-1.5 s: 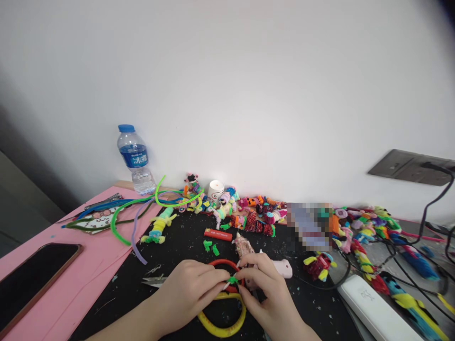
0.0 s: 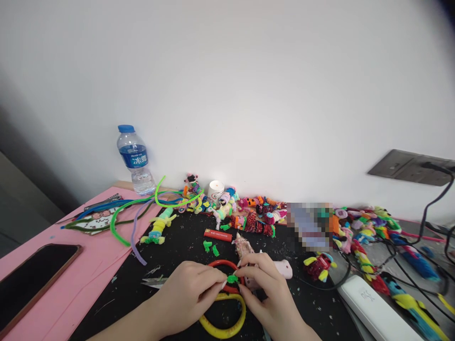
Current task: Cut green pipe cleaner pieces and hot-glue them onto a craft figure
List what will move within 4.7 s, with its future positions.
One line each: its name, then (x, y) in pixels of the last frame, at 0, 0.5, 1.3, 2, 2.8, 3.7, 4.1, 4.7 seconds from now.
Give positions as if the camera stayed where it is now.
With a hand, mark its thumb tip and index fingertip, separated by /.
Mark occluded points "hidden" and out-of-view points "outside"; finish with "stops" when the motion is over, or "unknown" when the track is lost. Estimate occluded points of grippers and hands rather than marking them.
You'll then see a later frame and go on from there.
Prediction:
small green pipe cleaner piece: (232, 278) (232, 278) (232, 279) (213, 248) (209, 254) hidden hidden hidden
small green pipe cleaner piece: (225, 226) (225, 226) (225, 226) (225, 226) (225, 226) (225, 226) (226, 226) (227, 240)
left hand: (221, 283)/(228, 284) (221, 282)/(228, 284) (222, 283)/(230, 282) (205, 254)/(210, 255) (201, 252)/(209, 247) (217, 245)/(227, 233) (226, 241)/(232, 234) (225, 245)/(226, 244)
right hand: (245, 283)/(234, 278) (246, 282)/(235, 280) (246, 282)/(235, 282) (254, 274)/(244, 266) (258, 273)/(247, 269) (263, 268)/(253, 267) (264, 268)/(254, 267) (262, 271)/(252, 269)

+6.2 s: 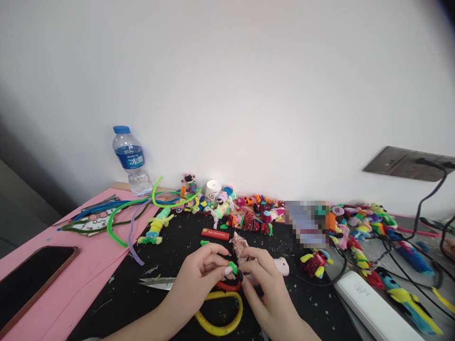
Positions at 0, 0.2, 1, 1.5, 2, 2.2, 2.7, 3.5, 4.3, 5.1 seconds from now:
pink hot glue gun: (243, 253) (243, 253) (243, 253) (243, 253) (243, 253) (243, 253) (249, 264) (261, 261) stops
small green pipe cleaner piece: (233, 267) (232, 268) (235, 273) (238, 272) (236, 274) (226, 253) (215, 237) (218, 239) stops
left hand: (232, 267)/(229, 256) (232, 269)/(230, 259) (231, 274)/(235, 267) (232, 272)/(239, 276) (229, 275)/(233, 287) (220, 259)/(222, 271) (211, 243)/(212, 254) (210, 245)/(215, 251) (212, 249)/(218, 255) (209, 247)/(216, 252)
right hand: (248, 277)/(238, 277) (247, 277)/(237, 277) (249, 277)/(240, 276) (252, 273)/(241, 271) (253, 273)/(242, 270) (268, 270)/(253, 255) (271, 278)/(252, 253) (255, 269)/(257, 274) stops

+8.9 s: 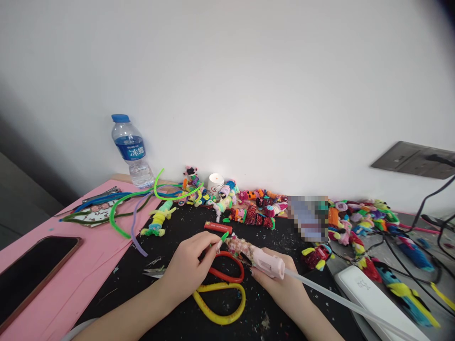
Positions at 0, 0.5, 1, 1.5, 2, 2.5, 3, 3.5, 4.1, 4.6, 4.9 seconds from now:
pink hot glue gun: (262, 260) (262, 258) (258, 258) (252, 256) (248, 248) stops
small green pipe cleaner piece: (225, 237) (224, 236) (221, 233) (221, 234) (235, 259) (236, 262) stops
left hand: (216, 244)/(223, 248) (214, 243)/(221, 247) (213, 242)/(217, 245) (213, 241)/(217, 246) (229, 261)/(230, 272) (231, 262)/(230, 273) (232, 265)/(229, 276) (232, 265)/(229, 277) (231, 266)/(229, 278) (229, 267)/(231, 274) (227, 269)/(233, 268)
right hand: (254, 266)/(255, 270) (254, 263)/(256, 267) (263, 263)/(254, 247) (273, 267)/(256, 244) (250, 269)/(240, 250) (250, 267)/(239, 258) (250, 266)/(240, 263) stops

